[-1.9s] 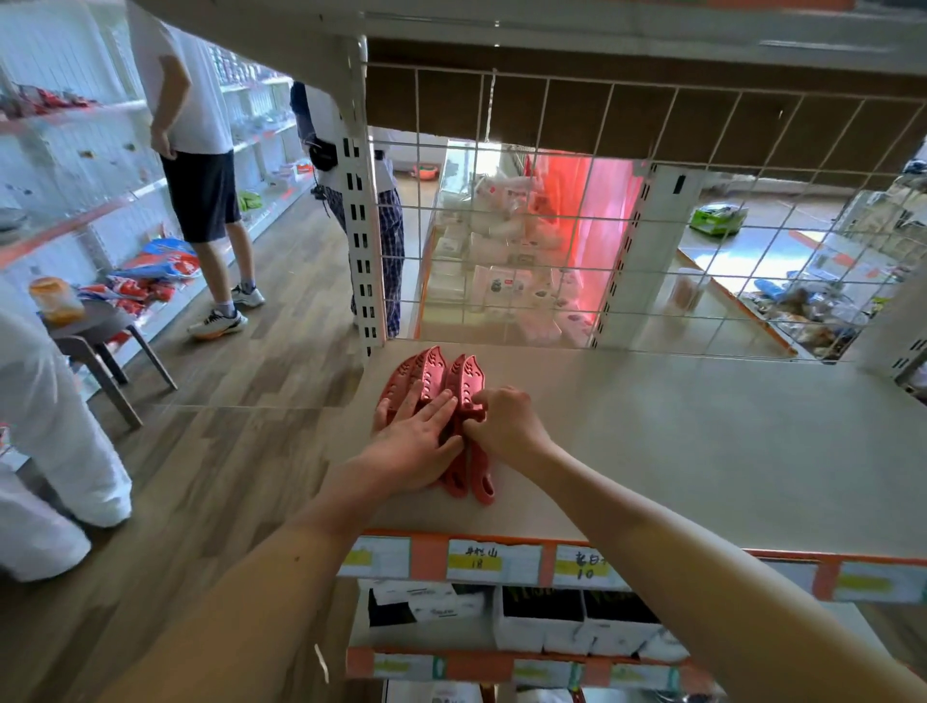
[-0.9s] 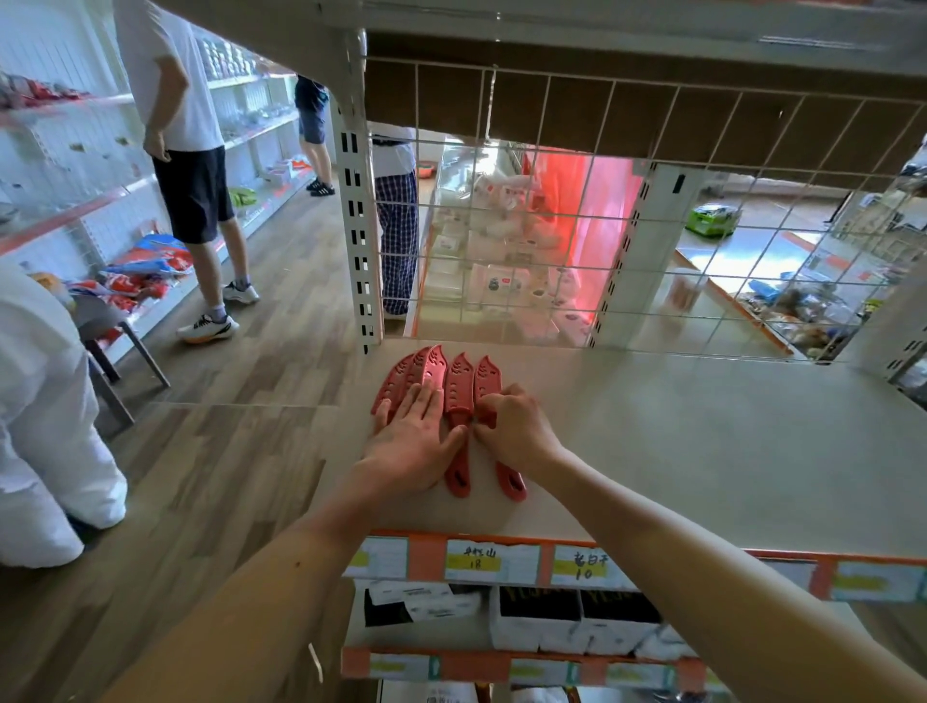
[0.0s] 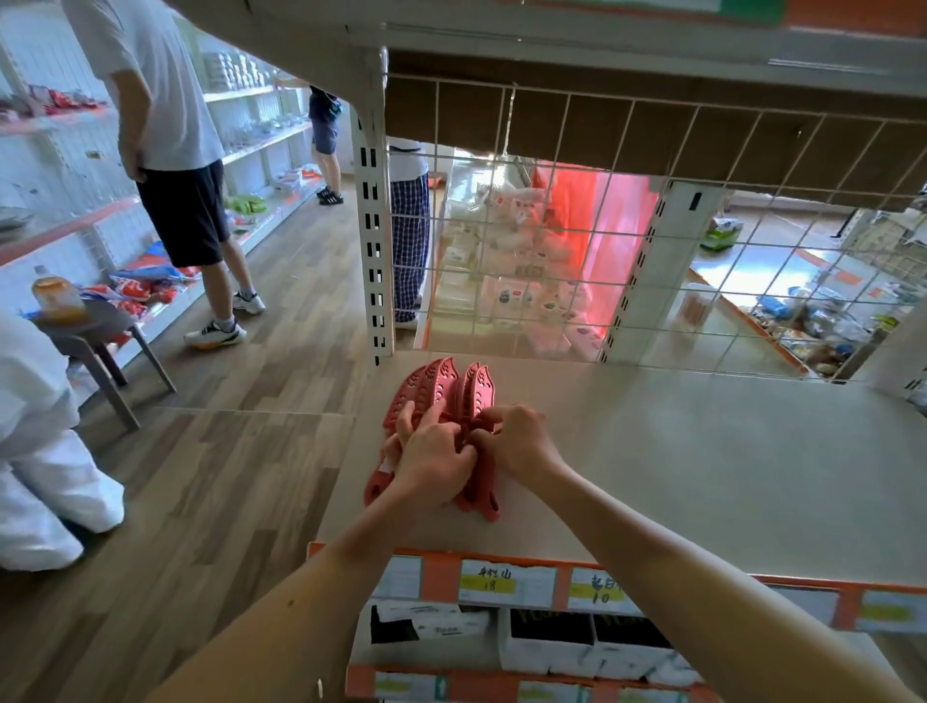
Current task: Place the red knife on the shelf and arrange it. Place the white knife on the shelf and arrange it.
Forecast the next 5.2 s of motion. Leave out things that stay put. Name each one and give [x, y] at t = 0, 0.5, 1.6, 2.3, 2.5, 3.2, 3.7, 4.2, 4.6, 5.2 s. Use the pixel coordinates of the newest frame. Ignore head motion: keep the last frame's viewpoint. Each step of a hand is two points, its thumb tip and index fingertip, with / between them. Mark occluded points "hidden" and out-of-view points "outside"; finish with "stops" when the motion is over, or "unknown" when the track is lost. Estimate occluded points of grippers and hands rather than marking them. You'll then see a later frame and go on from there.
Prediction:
red sheathed knife: [482, 432] [468, 432] [469, 432] [471, 426] [472, 426] [465, 422] stops
left hand: [473, 438]/[469, 435] [445, 431]/[443, 395] [452, 435]/[428, 397] [452, 434]/[444, 403] [453, 431]/[446, 400] [611, 469]/[579, 423] outside outside outside outside
right hand: [475, 427]/[474, 422] [461, 421]/[458, 417] [466, 426]/[462, 413] [468, 418]/[466, 407] [470, 419]/[473, 401] [712, 502]/[703, 464] outside outside outside outside

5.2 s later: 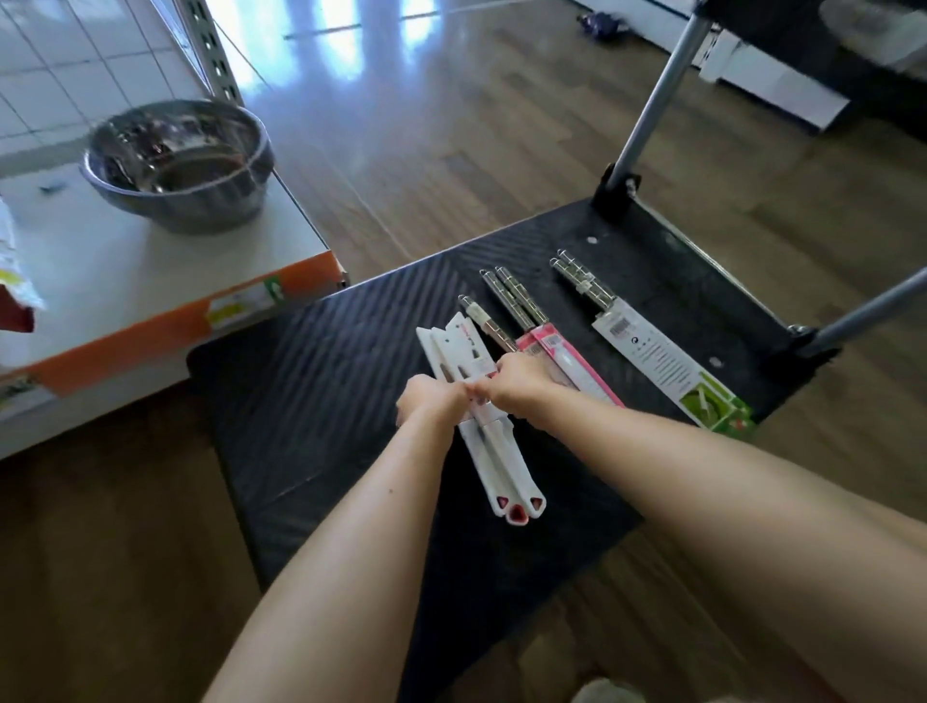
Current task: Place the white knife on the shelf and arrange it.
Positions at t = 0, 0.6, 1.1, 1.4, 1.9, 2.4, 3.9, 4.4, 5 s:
bunch of white knives: [481, 412] [474, 410] [445, 392] [409, 379] [263, 10] hidden hidden hidden hidden
left hand: [473, 387]/[454, 395] [473, 369]/[459, 386] [445, 351]/[444, 372] [412, 347]/[412, 365] [304, 51]/[305, 126] unknown
right hand: [460, 382]/[492, 394] [458, 368]/[464, 389] [433, 351]/[436, 371] [397, 347]/[402, 362] [267, 46]/[279, 76] unknown

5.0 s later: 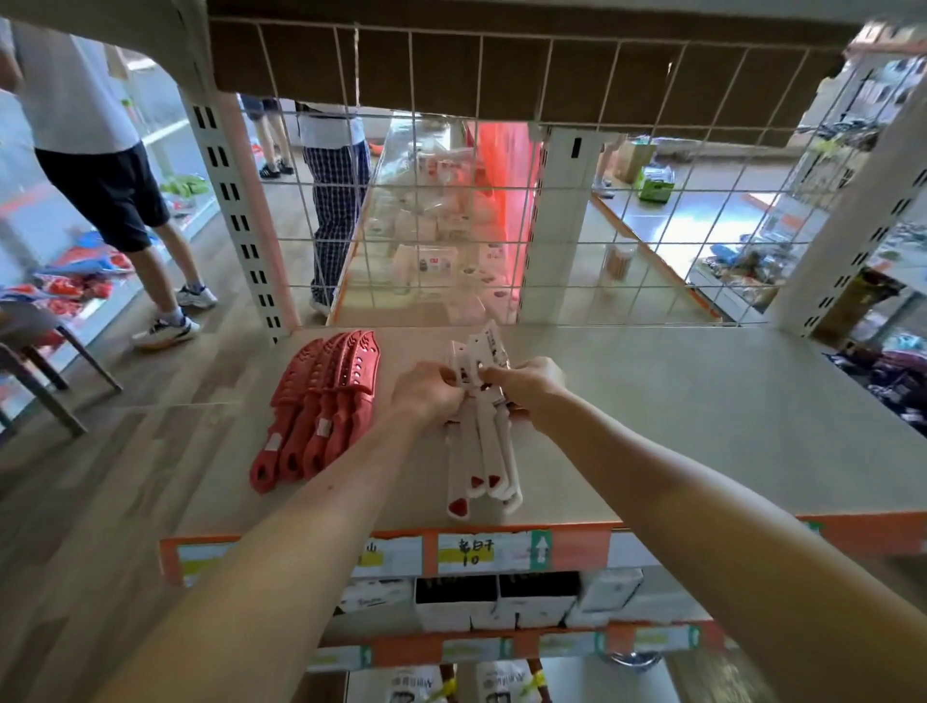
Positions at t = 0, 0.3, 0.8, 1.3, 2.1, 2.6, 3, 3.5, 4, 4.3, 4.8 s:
bunch of white knives: [482, 419] [493, 419] [493, 421] [488, 418] [494, 418] [498, 418] [498, 419] [505, 417] stops
left hand: [469, 387]/[464, 383] [478, 401]/[476, 388] [493, 404]/[474, 385] [485, 395]/[472, 374] [499, 391]/[494, 373] [504, 395]/[506, 376] [525, 396]/[516, 365] [531, 406]/[521, 380] [524, 406]/[519, 384] [519, 395]/[510, 370] [517, 405]/[508, 378]
right hand: [476, 371]/[492, 385] [494, 373]/[510, 384] [497, 375]/[513, 390] [495, 377]/[512, 392] [522, 371]/[528, 389] [525, 357]/[526, 367] [511, 371]/[526, 387] [548, 365]/[548, 374] [535, 372]/[527, 374] [522, 374]/[520, 363] [544, 365]/[546, 366]

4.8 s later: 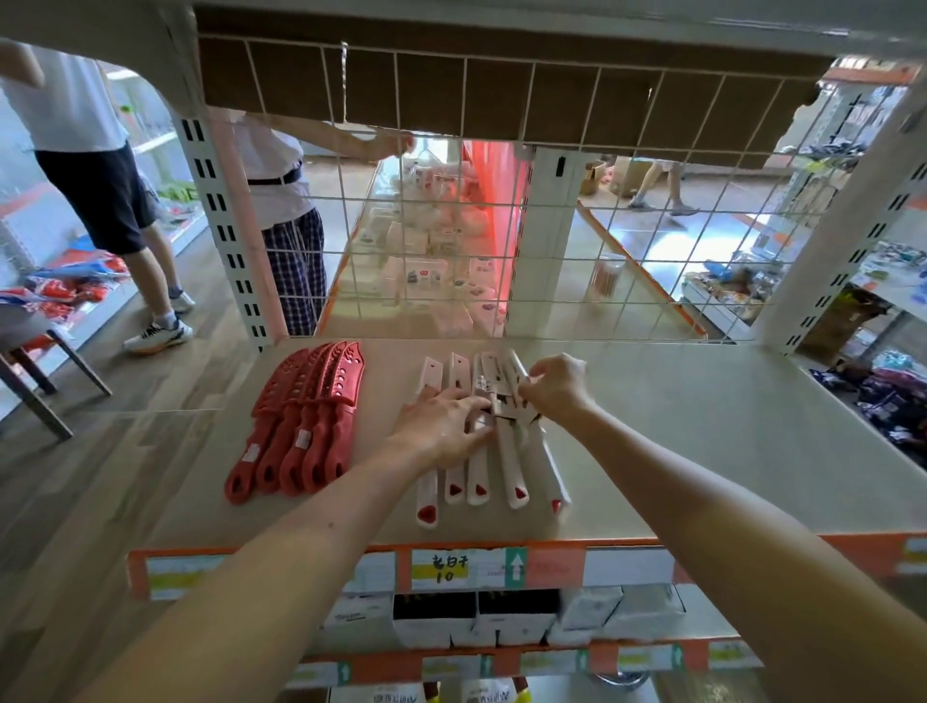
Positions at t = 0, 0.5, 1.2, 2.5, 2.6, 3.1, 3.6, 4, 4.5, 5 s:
bunch of white knives: [488, 429] [485, 429] [477, 430] [470, 427] [469, 426] [468, 425] [477, 426] [481, 424] [484, 426] [489, 425]
left hand: [498, 420]/[491, 392] [492, 420]/[487, 387] [494, 409]/[490, 379] [431, 411]/[414, 383] [435, 408]/[426, 388] [435, 411]/[441, 385] [453, 421]/[445, 395] [456, 414]/[449, 387] [502, 415]/[498, 386] [501, 420]/[500, 393]
right hand: [526, 379]/[529, 380] [528, 387]/[520, 378] [499, 391]/[503, 392] [427, 421]/[464, 392] [431, 422]/[463, 391] [451, 415]/[473, 390] [475, 399]/[481, 370] [517, 404]/[523, 384] [497, 398]/[497, 376] [522, 400]/[516, 384]

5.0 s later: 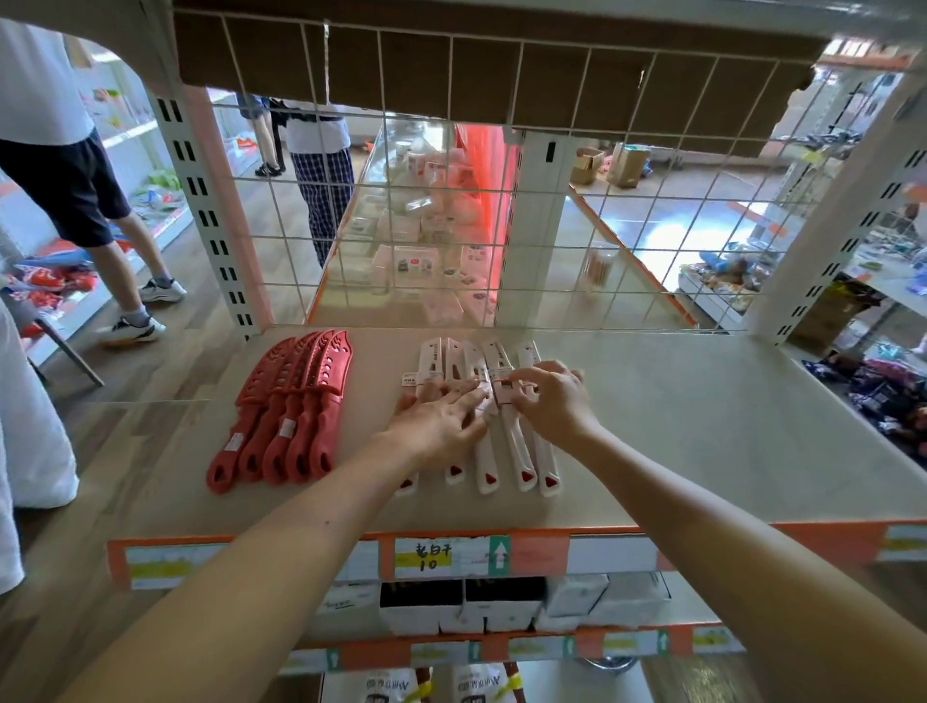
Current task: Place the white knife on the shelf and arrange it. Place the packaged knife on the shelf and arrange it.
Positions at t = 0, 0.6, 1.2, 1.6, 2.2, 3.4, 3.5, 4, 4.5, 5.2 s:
bunch of white knives: [477, 415] [481, 413] [476, 413] [458, 413] stops
left hand: [488, 410]/[488, 382] [498, 416]/[489, 370] [494, 428]/[473, 375] [471, 426]/[458, 375] [468, 403]/[463, 368] outside outside outside outside outside
right hand: [510, 389]/[505, 374] [534, 384]/[536, 371] [514, 390]/[510, 381] [492, 396]/[492, 394] [529, 417]/[531, 396] outside outside outside outside outside

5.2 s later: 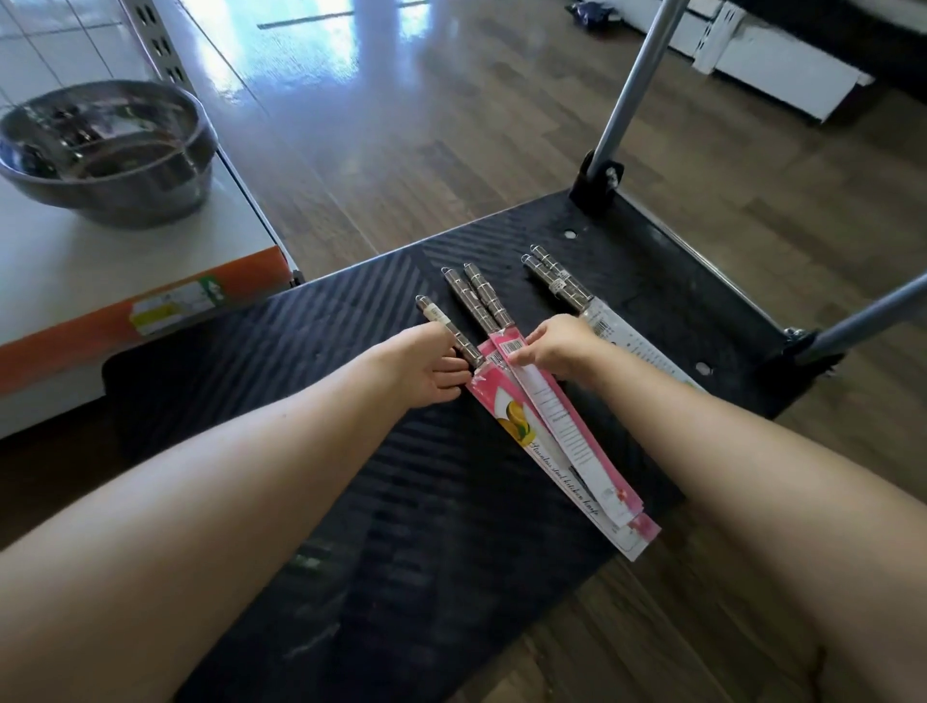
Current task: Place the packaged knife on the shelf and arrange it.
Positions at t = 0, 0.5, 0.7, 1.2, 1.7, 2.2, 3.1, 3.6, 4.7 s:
bunch of pink packaged knives: [536, 413] [519, 395] [510, 404] [501, 409] [474, 413] [416, 398] hidden hidden hidden
left hand: [462, 346]/[467, 359] [430, 318]/[452, 316] [446, 311]/[454, 308] [456, 314]/[456, 316] [436, 311]/[438, 311] [398, 256]/[399, 251] unknown
right hand: [500, 358]/[525, 353] [476, 301]/[498, 306] [467, 307]/[478, 305] [458, 313]/[457, 326] [428, 320]/[429, 334] [384, 268]/[388, 283] unknown

